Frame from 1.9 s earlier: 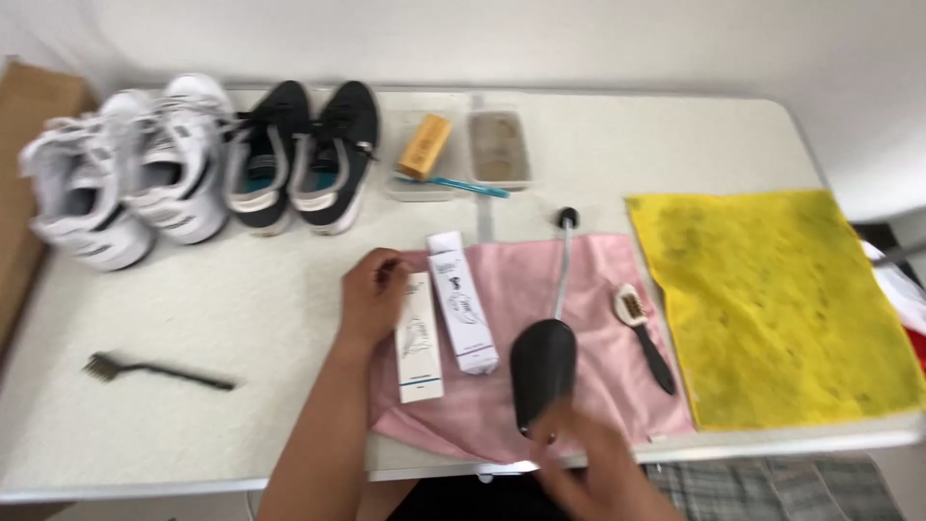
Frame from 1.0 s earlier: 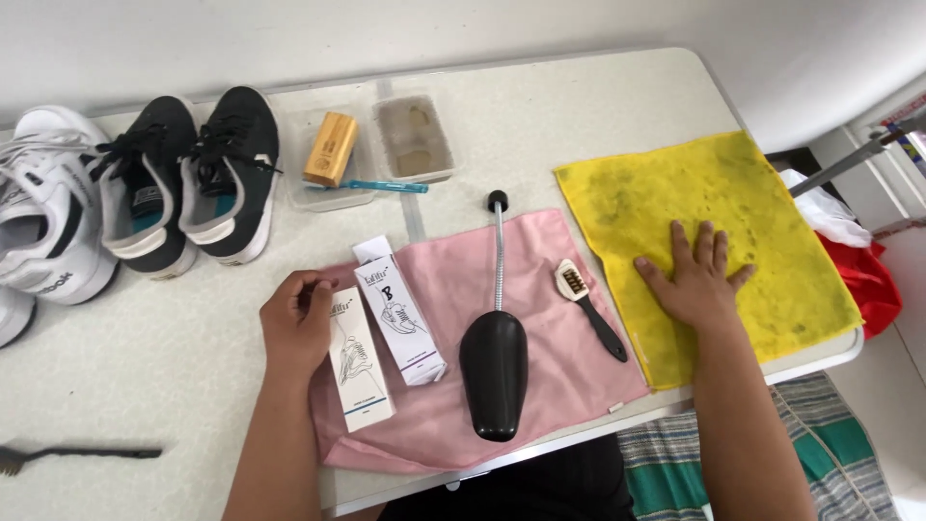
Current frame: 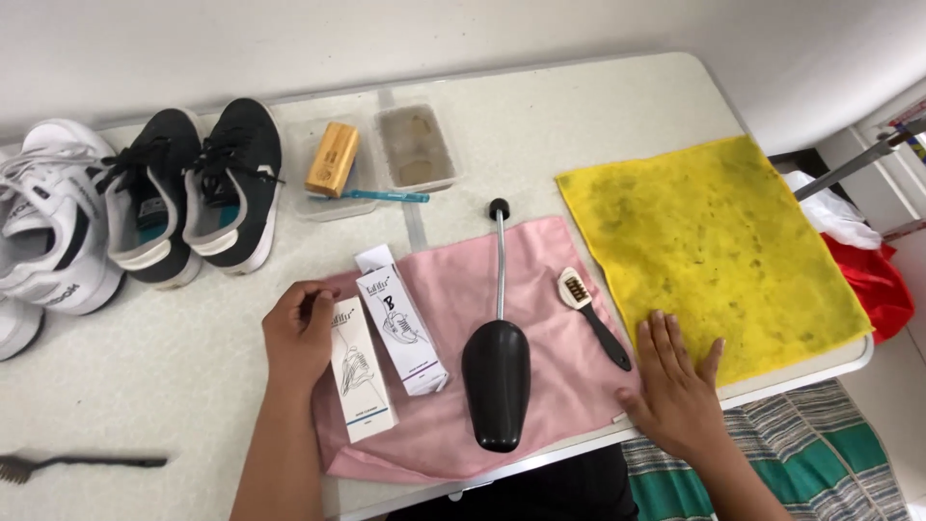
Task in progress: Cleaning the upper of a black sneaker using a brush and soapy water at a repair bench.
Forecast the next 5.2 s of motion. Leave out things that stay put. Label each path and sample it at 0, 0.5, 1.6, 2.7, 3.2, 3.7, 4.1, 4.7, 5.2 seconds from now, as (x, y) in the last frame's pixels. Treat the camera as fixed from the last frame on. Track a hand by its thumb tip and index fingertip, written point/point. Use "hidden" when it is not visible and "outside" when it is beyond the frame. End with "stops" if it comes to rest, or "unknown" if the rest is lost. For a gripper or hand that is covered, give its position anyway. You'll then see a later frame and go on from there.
black shoe tree with metal rod: (498, 349) (498, 349) (510, 342) (686, 309) stops
white carton with teal stripe: (357, 369) (357, 369) (357, 369) (357, 369) (358, 369) (354, 375) (346, 402) (369, 404) (373, 406)
lavender carton marked B: (401, 327) (401, 327) (401, 327) (401, 327) (411, 320) (412, 313) (411, 357) (429, 355) (432, 359)
left hand: (323, 296)/(337, 293) (322, 293)/(337, 291) (325, 294)/(337, 293) (344, 299)/(349, 293) (360, 310)/(355, 304) (343, 296)/(346, 306) (358, 308)/(359, 279) (396, 324)/(392, 287) (405, 330)/(397, 289)
right hand: (619, 389)/(644, 325) (623, 370)/(644, 324) (502, 320)/(511, 273) (525, 338)/(516, 298) (393, 335)/(413, 286) (406, 327)/(432, 251) (406, 329)/(404, 262) (433, 288)/(422, 276) (433, 293)/(420, 286)

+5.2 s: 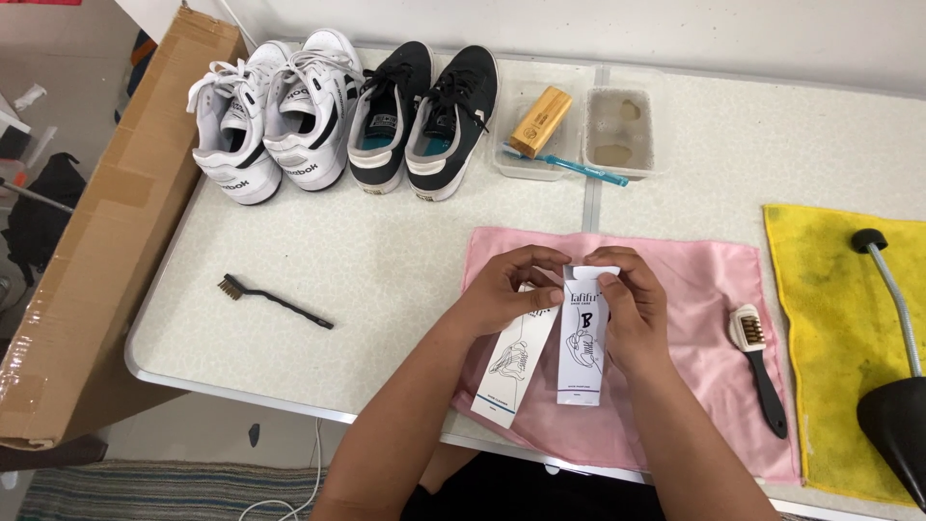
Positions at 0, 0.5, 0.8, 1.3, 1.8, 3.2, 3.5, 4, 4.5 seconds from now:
white carton with teal stripe: (515, 356) (514, 356) (520, 328) (513, 320) (517, 328) (769, 107) (750, 93) (738, 123) (736, 122)
lavender carton marked B: (583, 337) (581, 339) (584, 325) (568, 319) (562, 327) (814, 147) (796, 113) (780, 141) (774, 144)
left hand: (563, 301)/(565, 262) (561, 297)/(561, 257) (536, 258)/(529, 235) (547, 280)/(542, 226) (554, 287)/(548, 262) (507, 234)/(513, 222) (513, 237)/(523, 231) (517, 240)/(530, 245) (491, 229)/(506, 219)
right hand: (605, 277)/(593, 266) (583, 283)/(576, 278) (576, 294)/(597, 254) (560, 295)/(603, 234) (555, 299)/(575, 264) (733, 166)/(817, 135) (738, 140)/(800, 108) (721, 168)/(762, 131) (724, 314)/(761, 284)

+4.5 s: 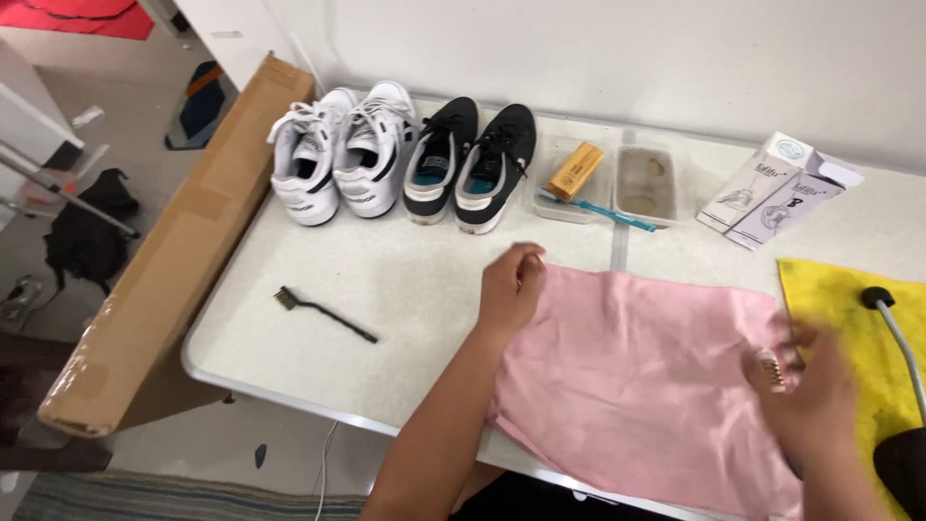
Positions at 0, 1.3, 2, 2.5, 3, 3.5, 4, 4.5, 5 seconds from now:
black sneaker with white sole: (495, 166) (624, 309) (724, 406) (712, 407) stops
clear plastic tub: (572, 179) (572, 179) (572, 179) (572, 179) (578, 184) (597, 290) (612, 379) stops
wooden block brush with blue bristles: (574, 169) (574, 169) (574, 169) (574, 169) (579, 174) (611, 259) (618, 351) (615, 364) (615, 364)
blue toothbrush: (605, 211) (605, 211) (605, 211) (605, 211) (611, 212) (647, 328) (600, 434) (604, 442) (598, 476)
left hand: (531, 262)/(545, 255) (604, 415)/(587, 404) outside/(749, 478) (556, 219)/(551, 203) (544, 226)/(547, 230) (560, 341)/(568, 342) (578, 433)/(579, 443) (600, 459)/(603, 450) (596, 478)/(596, 476)
right hand: (745, 355)/(779, 330) (712, 461)/(722, 436) (753, 448)/(784, 434) (742, 444)/(770, 435) (741, 445)/(768, 436) (758, 454)/(770, 435) (643, 476)/(654, 427) (633, 488)/(615, 475) (679, 507)/(679, 492)

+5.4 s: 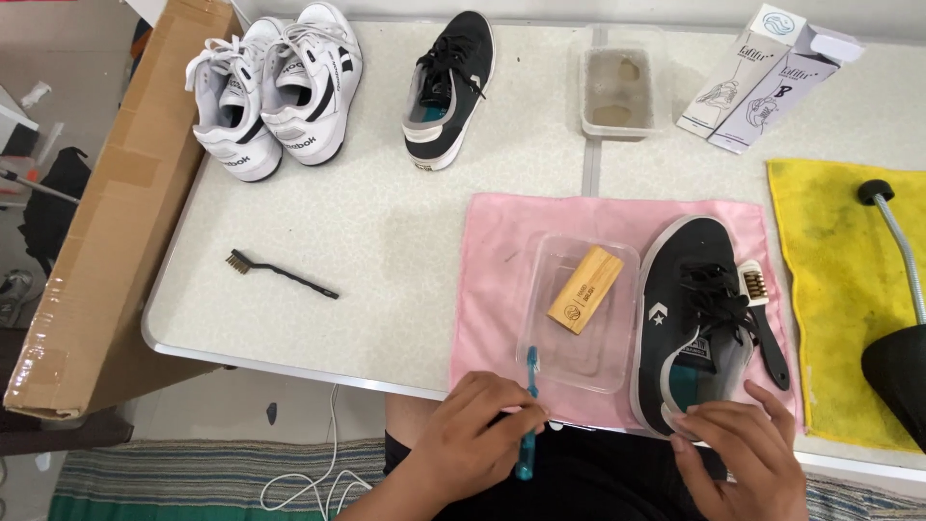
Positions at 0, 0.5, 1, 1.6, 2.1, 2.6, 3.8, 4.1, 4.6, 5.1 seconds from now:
blue toothbrush: (530, 411) (514, 388) (509, 386) (502, 383) (555, 336) (560, 312) (378, 260) stops
suede brush with white head and black handle: (762, 323) (762, 323) (762, 323) (762, 322) (774, 321) (860, 348) (401, 278) stops
thin black wire brush: (282, 272) (282, 272) (282, 272) (282, 272) (282, 272) (282, 272) (264, 268) (293, 240) (298, 244) (306, 248)
left hand: (511, 406)/(538, 415) (514, 394)/(525, 393) (508, 402)/(515, 404) (501, 401)/(504, 402) (513, 398)/(535, 393) (575, 381)/(599, 375) (328, 266)/(295, 244) (308, 285)/(323, 250) (289, 279)/(303, 256) (287, 276)/(296, 260)
right hand: (676, 431)/(676, 423) (684, 424)/(685, 411) (683, 422)/(680, 407) (768, 373)/(784, 346) (773, 354)/(791, 365) (869, 382)/(858, 373) (762, 362)/(770, 356) (750, 355)/(762, 354) (737, 364)/(749, 356) (734, 372)/(744, 373)

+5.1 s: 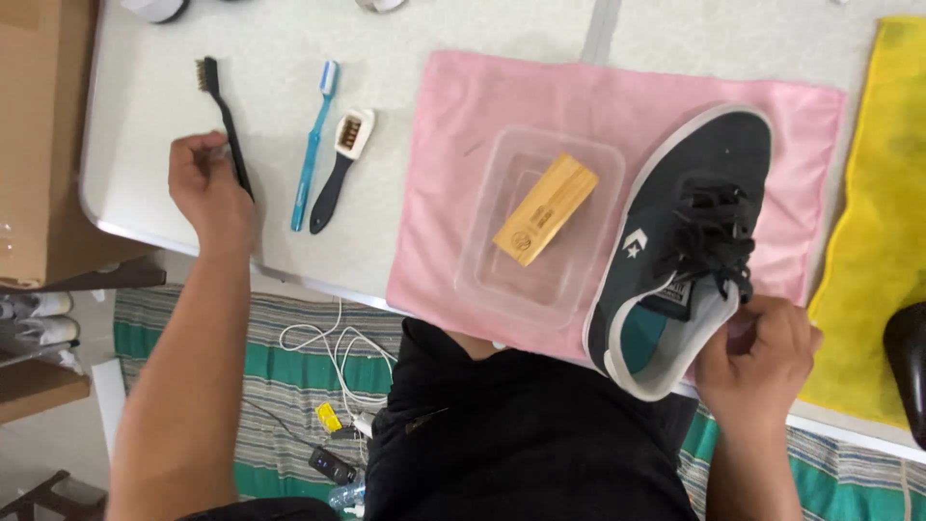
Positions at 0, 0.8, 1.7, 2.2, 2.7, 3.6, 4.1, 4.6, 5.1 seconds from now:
wooden block brush with blue bristles: (546, 208) (546, 208) (546, 208) (545, 206) (541, 206) (550, 271) (545, 242) (540, 238) (544, 260)
left hand: (213, 161)/(219, 142) (239, 173)/(257, 150) (310, 197)/(302, 175) (533, 248)/(525, 173) (528, 245)/(508, 201) (518, 140)/(562, 131) stops
right hand: (724, 318)/(736, 321) (742, 328)/(765, 319) (714, 298)/(723, 288) (723, 292)/(729, 289) (735, 294)/(744, 292) (550, 314)/(544, 213) (543, 293)/(549, 179) (539, 291)/(545, 169) (553, 285)/(554, 224)

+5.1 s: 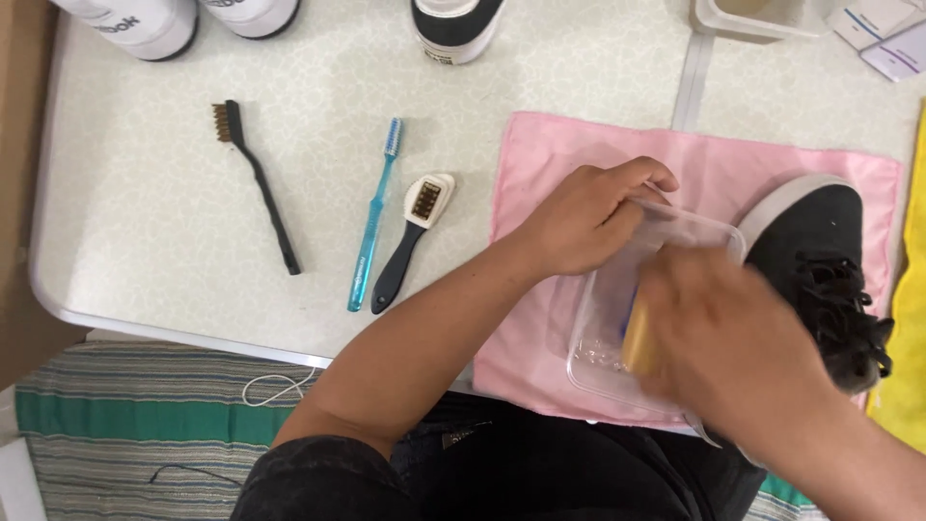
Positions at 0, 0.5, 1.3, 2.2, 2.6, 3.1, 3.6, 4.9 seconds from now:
wooden block brush with blue bristles: (642, 326) (644, 334) (621, 321) (638, 294) (676, 312) (645, 332) (662, 312) (662, 307)
left hand: (625, 202)/(668, 193) (633, 200)/(664, 184) (635, 208)/(663, 182) (626, 183)/(665, 181) (630, 185)/(664, 182) (627, 183)/(661, 184) (630, 183)/(661, 186) (655, 353)/(701, 250)
right hand: (658, 353)/(663, 292) (653, 376)/(663, 305) (634, 364)/(620, 293) (624, 341)/(647, 249) (677, 374)/(683, 284) (645, 397)/(644, 270) (647, 364)/(696, 266) unknown

